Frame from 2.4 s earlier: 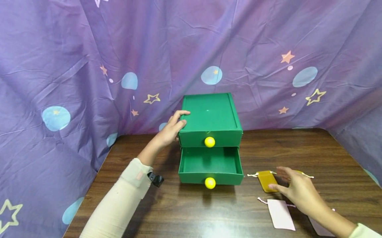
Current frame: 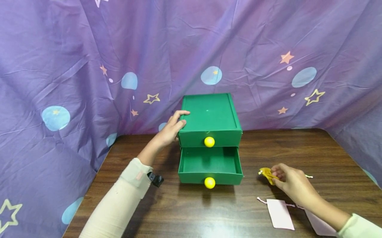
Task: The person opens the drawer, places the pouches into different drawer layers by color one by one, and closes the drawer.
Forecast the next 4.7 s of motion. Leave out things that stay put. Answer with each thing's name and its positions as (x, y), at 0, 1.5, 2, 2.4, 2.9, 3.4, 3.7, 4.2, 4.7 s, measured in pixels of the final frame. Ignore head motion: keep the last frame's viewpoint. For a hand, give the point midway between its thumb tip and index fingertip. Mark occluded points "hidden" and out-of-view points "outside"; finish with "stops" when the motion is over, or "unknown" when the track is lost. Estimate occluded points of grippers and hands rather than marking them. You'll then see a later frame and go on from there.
yellow drawstring pouch: (268, 175) (256, 163) (246, 159) (237, 157) (232, 157) (225, 155) (219, 156) (212, 156) (208, 157)
right hand: (275, 174) (262, 162) (253, 159) (246, 157) (242, 154) (235, 153) (229, 152) (221, 152) (217, 153)

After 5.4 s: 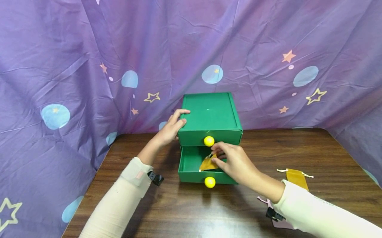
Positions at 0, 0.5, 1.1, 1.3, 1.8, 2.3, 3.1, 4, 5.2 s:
right hand: (216, 155) (215, 157) (217, 156) (218, 157) (224, 156) (234, 156) (248, 156) (258, 156) (273, 159)

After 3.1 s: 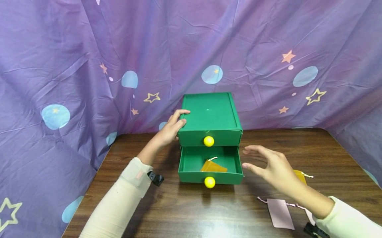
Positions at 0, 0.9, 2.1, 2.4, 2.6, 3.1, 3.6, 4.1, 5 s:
yellow drawstring pouch: (300, 177) (300, 177) (300, 177) (300, 177) (300, 177) (300, 177) (300, 177) (300, 177) (292, 178)
right hand: (248, 156) (258, 156) (273, 159) (276, 160) (280, 160) (286, 162) (290, 165) (294, 167) (291, 173)

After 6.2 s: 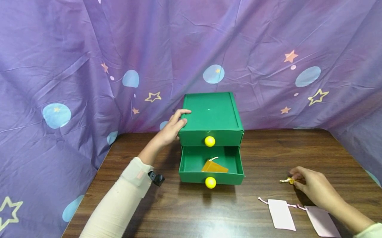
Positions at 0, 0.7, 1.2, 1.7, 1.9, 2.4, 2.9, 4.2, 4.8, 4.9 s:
yellow drawstring pouch: (292, 181) (293, 176) (292, 174) (290, 171) (289, 170) (286, 168) (283, 165) (268, 158) (256, 157) (253, 157)
right hand: (294, 178) (296, 173) (295, 171) (293, 168) (292, 168) (290, 165) (287, 161) (272, 156) (260, 155) (258, 154)

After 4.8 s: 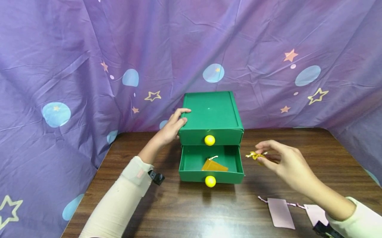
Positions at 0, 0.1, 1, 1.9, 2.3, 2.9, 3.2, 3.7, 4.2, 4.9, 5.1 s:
yellow drawstring pouch: (255, 156) (253, 156) (235, 155) (221, 157) (215, 163) stops
right hand: (260, 154) (258, 154) (238, 152) (224, 154) (222, 155) (222, 156) (223, 158) (221, 168) (219, 177) (214, 181) (214, 180)

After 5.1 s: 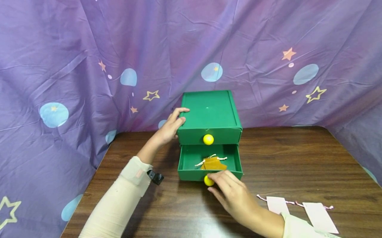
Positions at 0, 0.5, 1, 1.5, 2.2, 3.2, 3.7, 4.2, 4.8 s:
green drawer with yellow knob: (209, 168) (210, 168) (210, 166) (210, 163) (210, 158) (208, 152) stops
right hand: (213, 180) (213, 179) (214, 175) (214, 170) (214, 164) (214, 154) (214, 155) (218, 158) (218, 162)

